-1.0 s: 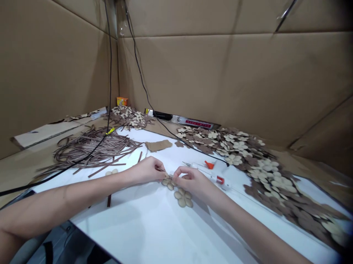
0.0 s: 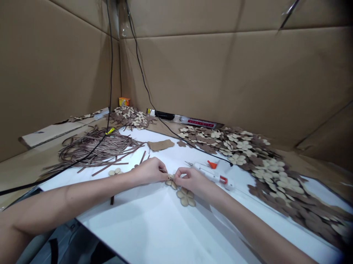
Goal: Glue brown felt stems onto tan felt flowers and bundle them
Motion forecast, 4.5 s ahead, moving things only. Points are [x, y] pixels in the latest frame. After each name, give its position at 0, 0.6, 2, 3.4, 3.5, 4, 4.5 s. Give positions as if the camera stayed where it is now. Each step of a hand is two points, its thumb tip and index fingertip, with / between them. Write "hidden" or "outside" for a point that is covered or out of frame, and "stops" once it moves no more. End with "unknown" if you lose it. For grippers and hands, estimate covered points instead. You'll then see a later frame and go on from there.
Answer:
left hand: [169, 177]/[165, 179] [172, 178]/[166, 179] [170, 178]/[167, 179] [168, 188]/[175, 190] [163, 186]/[174, 192] [158, 181]/[173, 188] [159, 181]/[175, 188]
right hand: [174, 180]/[175, 183] [186, 183]/[175, 179] [190, 187]/[176, 185] [191, 185]/[176, 186] stops

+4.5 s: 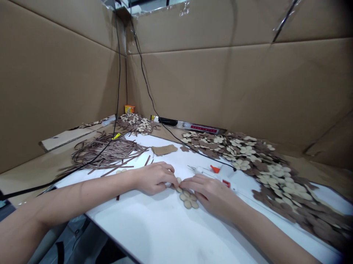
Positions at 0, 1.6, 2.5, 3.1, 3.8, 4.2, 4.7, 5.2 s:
left hand: [163, 183]/[178, 190] [166, 184]/[179, 187] [167, 181]/[179, 186] [163, 182]/[176, 187] [167, 183]/[176, 187] [171, 187]/[176, 189] [169, 185]/[175, 188] [169, 183]/[176, 183]
right hand: [195, 188]/[180, 189] [196, 192]/[180, 190] [199, 189]/[176, 186] [195, 192]/[178, 190] [200, 192]/[178, 190] [200, 192]/[181, 192] [197, 190]/[179, 191] [166, 151]/[164, 156]

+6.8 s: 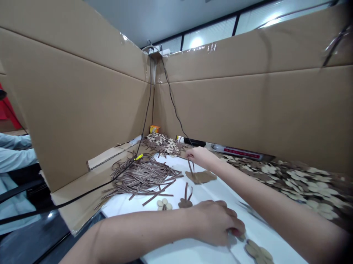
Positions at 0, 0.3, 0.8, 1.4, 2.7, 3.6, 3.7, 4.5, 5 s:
pair of brown felt stems: [191, 166] [191, 163] [213, 161] [265, 200] [297, 253] [272, 241] [270, 239] [269, 250] [258, 249]
left hand: [229, 235]/[237, 237] [227, 234]/[240, 238] [225, 230]/[240, 236] [219, 226]/[235, 240] [228, 229]/[251, 241] [276, 250]/[270, 249] [275, 249]/[269, 251] [288, 251]/[286, 261] [278, 247]/[276, 254]
right hand: [184, 158]/[186, 158] [194, 153]/[191, 156] [207, 149]/[206, 155] [272, 190]/[265, 189] [317, 239]/[294, 236] [286, 243]/[270, 243] [285, 242]/[265, 237] [285, 240]/[273, 247] [281, 235]/[266, 239]

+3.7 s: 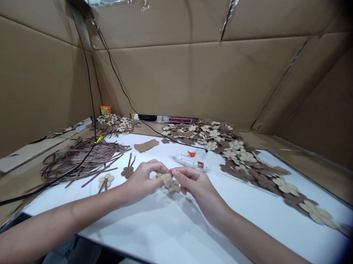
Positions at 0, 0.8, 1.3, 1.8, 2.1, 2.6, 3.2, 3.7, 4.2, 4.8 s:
pair of brown felt stems: [169, 172] [167, 179] [165, 181] [166, 181] [165, 183] [162, 186] [164, 186] [164, 185] [163, 185] [162, 187]
left hand: [170, 177]/[169, 180] [173, 175]/[175, 181] [171, 175]/[175, 179] [173, 179]/[174, 184] [173, 180]/[174, 185] [173, 179]/[172, 184] [171, 179]/[175, 183] [169, 178]/[173, 185] [175, 179]/[171, 185] [176, 177]/[171, 180]
right hand: [173, 170]/[168, 172] [174, 169]/[173, 176] [176, 167]/[173, 173] [175, 168]/[174, 176] [174, 170]/[174, 179] [171, 172]/[174, 179] [174, 169]/[173, 178] [176, 168]/[174, 177] [173, 172]/[172, 181] [172, 172]/[171, 178]

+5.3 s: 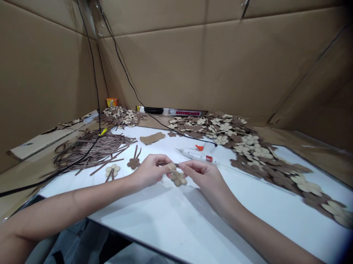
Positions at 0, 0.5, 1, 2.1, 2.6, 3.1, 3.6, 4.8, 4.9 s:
pair of brown felt stems: [170, 169] [168, 173] [170, 176] [166, 180] [166, 179] [165, 180] [167, 180] [167, 185] [167, 185]
left hand: [177, 165]/[174, 169] [177, 173]/[172, 177] [181, 177]/[177, 182] [181, 174]/[172, 183] [177, 173]/[173, 183] [180, 177]/[172, 183] [175, 180]/[170, 185] stops
right hand: [180, 163]/[177, 170] [182, 186]/[176, 177] [180, 174]/[180, 181] [180, 175]/[181, 183] [180, 175]/[181, 183] [180, 176]/[181, 183] [180, 178]/[180, 184] [181, 182]/[182, 186] [181, 183]/[182, 186]

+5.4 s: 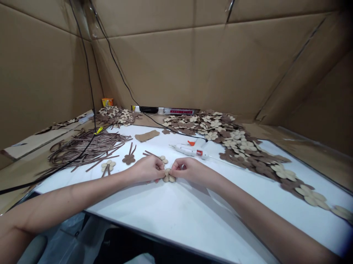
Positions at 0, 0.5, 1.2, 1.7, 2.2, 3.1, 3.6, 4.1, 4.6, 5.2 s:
small tan felt flower: [163, 160] [163, 160] [163, 160] [163, 160] [163, 160] [163, 160] [163, 160] [167, 162] [164, 162] [159, 150]
large tan felt flower: [169, 175] [169, 175] [169, 175] [169, 175] [169, 175] [169, 175] [169, 175] [168, 175] [167, 166] [165, 160]
pair of brown felt stems: [151, 155] [151, 155] [151, 155] [151, 155] [151, 155] hidden hidden [148, 157] [157, 172] [156, 166]
pair of brown felt stems: [159, 178] [160, 177] [160, 176] [156, 175] [155, 177] [153, 174] [151, 173] [156, 177] [154, 180] [160, 167]
right hand: [172, 171]/[173, 175] [184, 175]/[168, 178] [180, 176]/[168, 180] [183, 175]/[167, 177] [183, 176]/[167, 177] unknown

